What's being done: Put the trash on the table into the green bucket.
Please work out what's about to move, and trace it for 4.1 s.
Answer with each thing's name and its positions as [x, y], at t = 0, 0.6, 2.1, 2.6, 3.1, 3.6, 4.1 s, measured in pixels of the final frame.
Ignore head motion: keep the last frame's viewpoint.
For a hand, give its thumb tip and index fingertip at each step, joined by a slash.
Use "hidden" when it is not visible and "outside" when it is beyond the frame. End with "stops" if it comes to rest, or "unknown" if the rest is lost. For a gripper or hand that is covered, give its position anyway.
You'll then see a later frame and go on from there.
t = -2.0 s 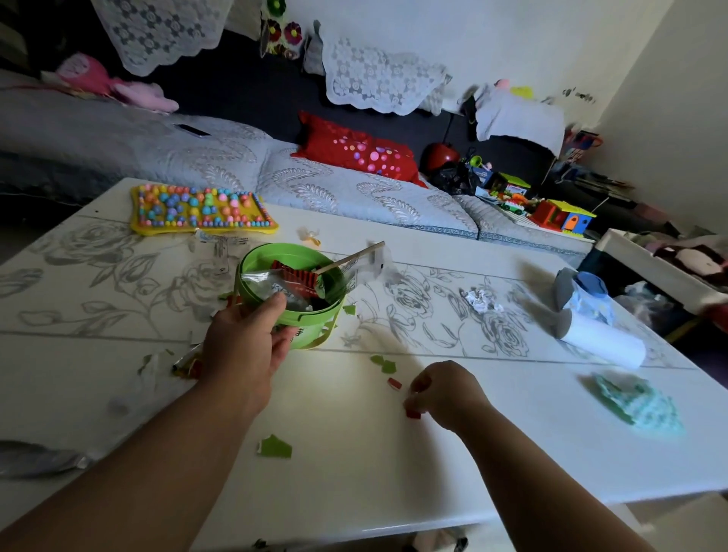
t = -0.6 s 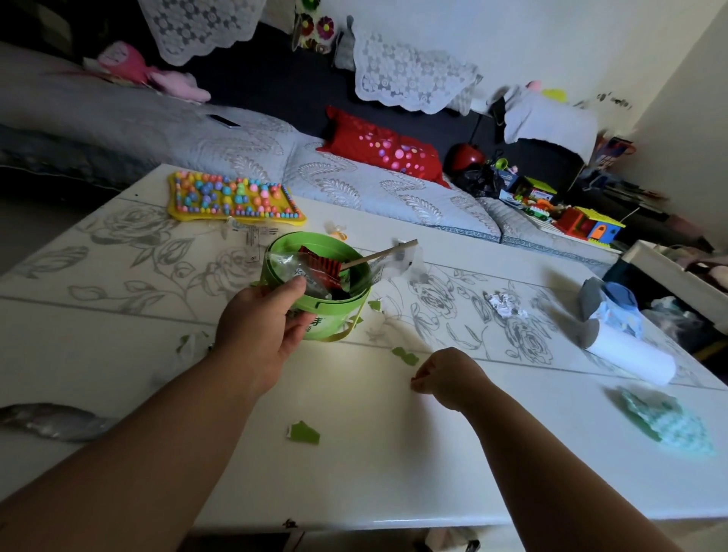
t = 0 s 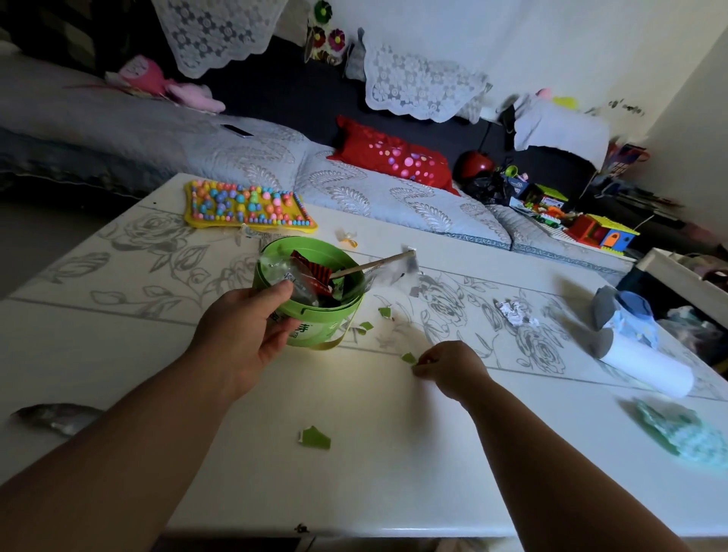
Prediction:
green bucket: [309, 290] [318, 296] [354, 300] [361, 284] [362, 289] [360, 285] [326, 271]
crumpled white paper: [516, 312] [516, 312] [516, 312] [516, 312] [512, 306] [463, 327] hidden
left hand: [292, 279]/[291, 287] [298, 287]/[295, 293] [337, 291]/[332, 293] [343, 287]/[340, 287] [339, 292]/[335, 289] [339, 286]/[339, 285] [306, 263]/[307, 269]
right hand: [412, 369]/[416, 368] [401, 366]/[403, 360] [410, 240]/[412, 249] [521, 309]/[519, 312] [485, 316]/[496, 305] [446, 348]/[451, 351] [416, 363]/[421, 367]

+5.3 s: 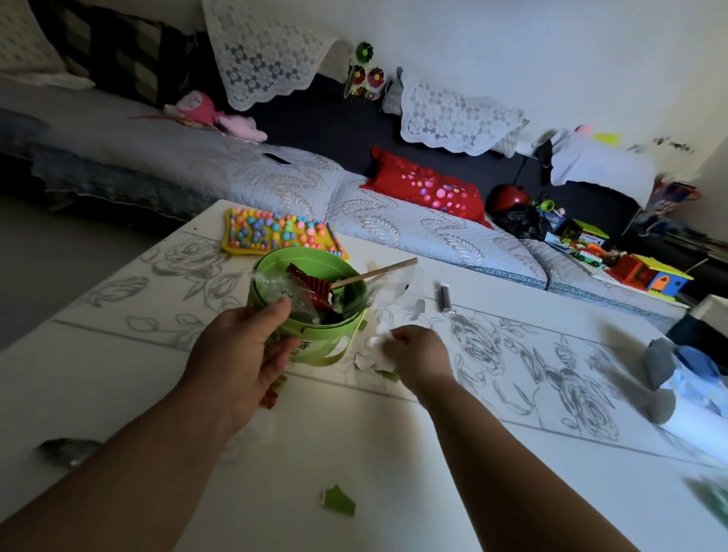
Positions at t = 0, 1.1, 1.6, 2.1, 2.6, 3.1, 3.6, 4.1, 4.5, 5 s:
green bucket: [307, 304] [273, 311] [285, 328] [285, 320] [257, 305] [252, 299] [227, 282] [196, 281] [183, 283] [193, 283]
crumpled white paper: [375, 351] [402, 272] [291, 273] [283, 262] [257, 257] [254, 252] [224, 236] [192, 238] [180, 238] [193, 242]
gold and red wrapper: [272, 393] [272, 393] [272, 393] [272, 393] [272, 393] [272, 393] [272, 393] [266, 391] [287, 344] [289, 341]
red paper scraps: hidden hidden hidden hidden [305, 338] [305, 338] [305, 338] [305, 338] [302, 344] [299, 351]
left hand: [287, 295]/[285, 299] [252, 303]/[248, 309] [261, 315]/[258, 320] [258, 309]/[258, 313] [235, 293]/[232, 299] [228, 289]/[228, 294] [204, 275]/[202, 283] [172, 277]/[176, 284] [160, 278]/[164, 286] [172, 280]/[175, 288]
right hand: [379, 336]/[385, 358] [394, 266]/[397, 280] [282, 287]/[297, 271] [297, 275]/[298, 278] [386, 371]/[400, 365] [384, 365]/[392, 367] [283, 366]/[284, 369] [264, 390]/[268, 368] [287, 343]/[293, 336] [290, 341]/[294, 339]

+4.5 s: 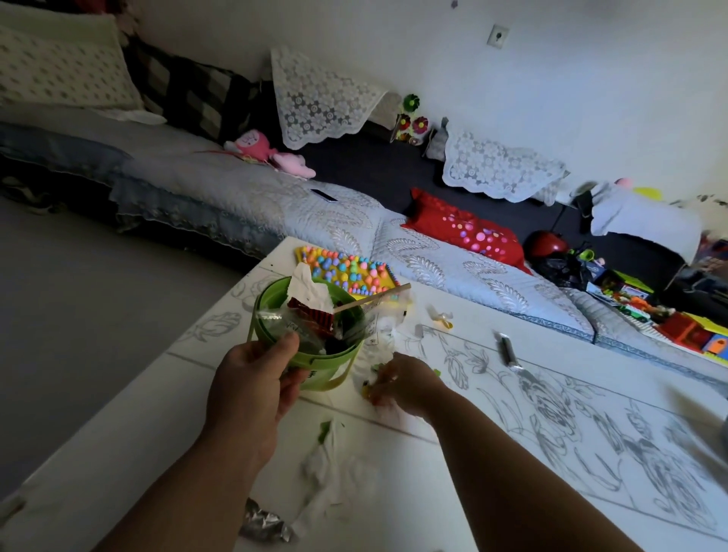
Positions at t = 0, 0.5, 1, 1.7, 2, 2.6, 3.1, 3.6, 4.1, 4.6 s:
green bucket: [308, 331] [311, 331] [316, 337] [317, 334] [285, 320] [282, 302] [291, 310] [307, 321] stops
crumpled white paper: [308, 289] [313, 291] [318, 297] [313, 291] [279, 278] [275, 266] [286, 274] [302, 281] stops
gold and red wrapper: [372, 392] [371, 385] [444, 257] hidden hidden hidden hidden hidden hidden hidden
red paper scraps: [388, 393] [380, 399] [455, 264] [342, 318] [313, 299] [308, 282] [318, 291] [334, 301] stops
left hand: [291, 326]/[290, 333] [296, 328]/[294, 333] [300, 336]/[298, 341] [298, 332]/[297, 338] [273, 317]/[271, 325] [270, 308]/[271, 315] [280, 312]/[280, 317] [295, 319]/[297, 326] [293, 317]/[290, 323] [299, 322]/[300, 327]
right hand: [375, 391]/[376, 383] [374, 388]/[374, 386] [441, 253]/[444, 264] [331, 287]/[330, 271] [400, 265]/[394, 271] [340, 331]/[359, 318] [387, 364]/[385, 357] [425, 379]/[422, 381] [392, 351]/[391, 354] [412, 386]/[404, 380]

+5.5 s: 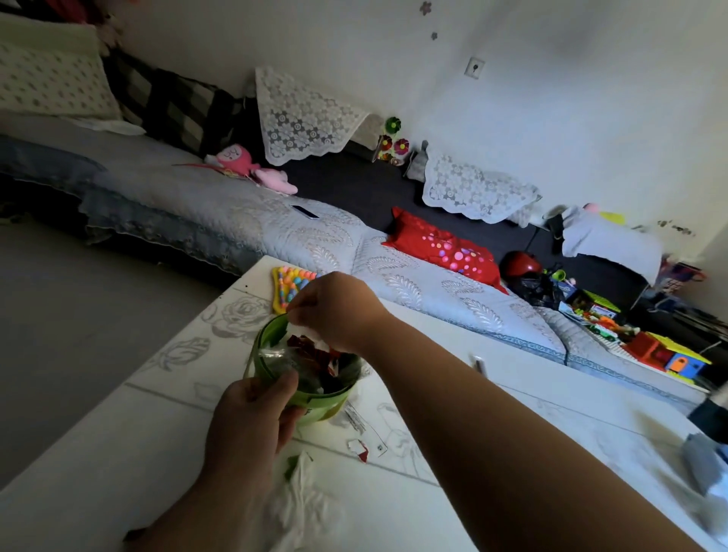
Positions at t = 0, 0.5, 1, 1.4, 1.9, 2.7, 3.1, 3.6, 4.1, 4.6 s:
green bucket: [305, 368] [294, 355] [306, 348] [299, 346] [317, 352] [299, 345] [256, 329] [253, 320] [277, 331] [243, 327]
crumpled white paper: [286, 315] [291, 317] [307, 315] [303, 314] [315, 318] [289, 306] [242, 296] [242, 289] [266, 302] [229, 294]
red paper scraps: [318, 336] [323, 338] [334, 330] [325, 330] [342, 338] hidden hidden hidden hidden hidden
clear wrapper with blue logo: [358, 348] [358, 348] [358, 348] [358, 348] [358, 348] [358, 348] [358, 348] [346, 338] [392, 222] [377, 372]
left hand: [290, 362]/[292, 373] [282, 354]/[284, 360] [288, 351]/[290, 357] [278, 348]/[283, 352] [301, 355]/[301, 359] [287, 343]/[286, 351] [247, 331]/[247, 341] [242, 329]/[241, 332] [267, 338]/[267, 350] [232, 331]/[231, 337]
right hand: [292, 311]/[289, 324] [402, 278]/[396, 286] [416, 361]/[429, 337] [404, 349]/[404, 343] [421, 404]/[428, 413] [326, 316]/[312, 318] [381, 312]/[381, 319] [348, 342]/[348, 353] [389, 259]/[390, 257] [368, 383]/[373, 390]

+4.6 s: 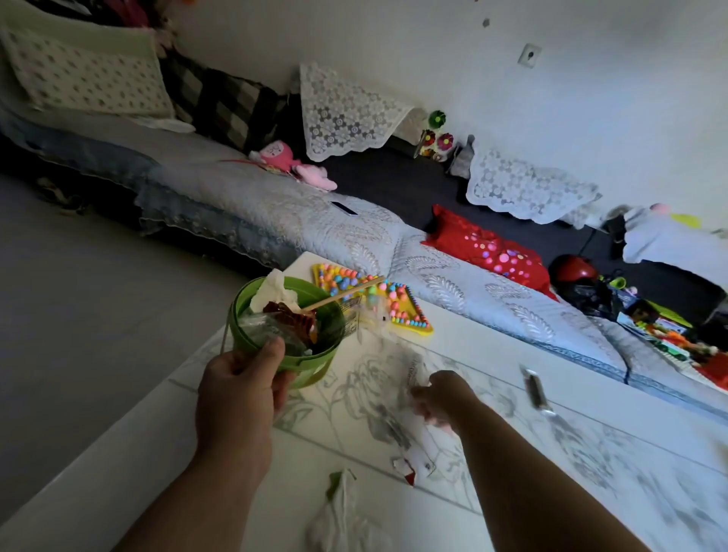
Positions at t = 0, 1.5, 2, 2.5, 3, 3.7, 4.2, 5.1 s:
green bucket: [287, 329] [330, 347] [321, 347] [314, 341] [302, 338] [302, 344] [294, 348] [304, 357]
small green scrap: [463, 429] [463, 429] [463, 429] [463, 429] [461, 425] [400, 454] [400, 453] [314, 304]
orange and white scrap: hidden hidden hidden [308, 320] [295, 315] [297, 319] [289, 320] [287, 325]
clear wrapper with blue logo: [421, 381] [339, 324] [303, 324] [289, 318] [269, 307] [270, 311] [263, 309] [277, 321]
narrow clear wrapper: [407, 444] [407, 444] [407, 444] [407, 444] [407, 444] [407, 444] [399, 431] [296, 292]
left hand: [276, 333]/[274, 338] [341, 363]/[321, 373] [318, 353]/[304, 364] [304, 344]/[299, 355] [289, 338]/[288, 341] [290, 341]/[287, 344] [281, 342]/[279, 345] [291, 352]/[290, 356]
right hand: [413, 394]/[419, 402] [336, 356]/[338, 350] [336, 346]/[330, 325] [415, 332]/[414, 310] [458, 429]/[460, 444] [396, 466]/[408, 423] [399, 468]/[403, 461] [319, 328]/[324, 312]

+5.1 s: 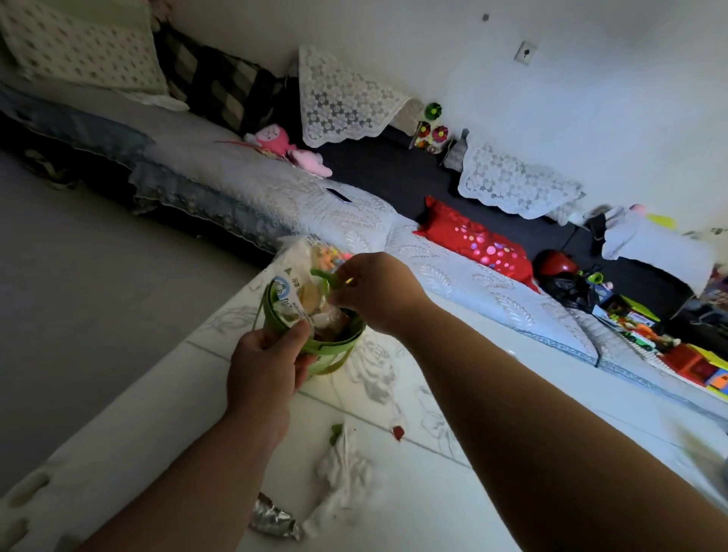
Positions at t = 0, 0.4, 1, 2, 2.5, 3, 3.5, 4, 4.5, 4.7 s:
green bucket: [314, 322] [306, 318] [311, 321] [320, 325] [325, 337] [315, 332] [314, 334] [325, 337] [310, 323] [303, 324]
large green scrap: outside outside outside outside outside [428, 523] [406, 457] hidden hidden hidden
orange and white scrap: [300, 293] [300, 295] [304, 297] [315, 302] [322, 312] [311, 306] [307, 307] [303, 303] [300, 298] [292, 300]
clear wrapper with blue logo: [288, 291] [268, 284] [273, 285] [283, 287] [290, 295] [279, 290] [274, 290] [290, 300] [270, 285] [260, 283]
narrow clear wrapper: [309, 264] [297, 269] [309, 276] [318, 282] [329, 298] [313, 286] [305, 284] hidden hidden hidden
red and white scrap: [398, 432] [398, 432] [398, 430] [430, 492] hidden hidden hidden hidden hidden hidden
small white tissue piece: [365, 478] [365, 478] [365, 478] [365, 478] [365, 478] [365, 478] [393, 429] [334, 315] hidden hidden
left hand: [304, 316]/[301, 322] [298, 311]/[293, 320] [298, 315]/[292, 321] [311, 317]/[307, 323] [318, 328]/[313, 335] [307, 321]/[303, 330] [303, 325]/[298, 332] [314, 331]/[308, 338] [300, 317]/[295, 326] [290, 317]/[285, 324]
right hand: [329, 296]/[334, 282] [315, 280]/[325, 255] [396, 432]/[397, 426] [428, 492]/[432, 486] outside [370, 483]/[366, 451] [397, 433]/[396, 443] [348, 309]/[355, 309] [367, 352]/[370, 342] [311, 509]/[324, 432]

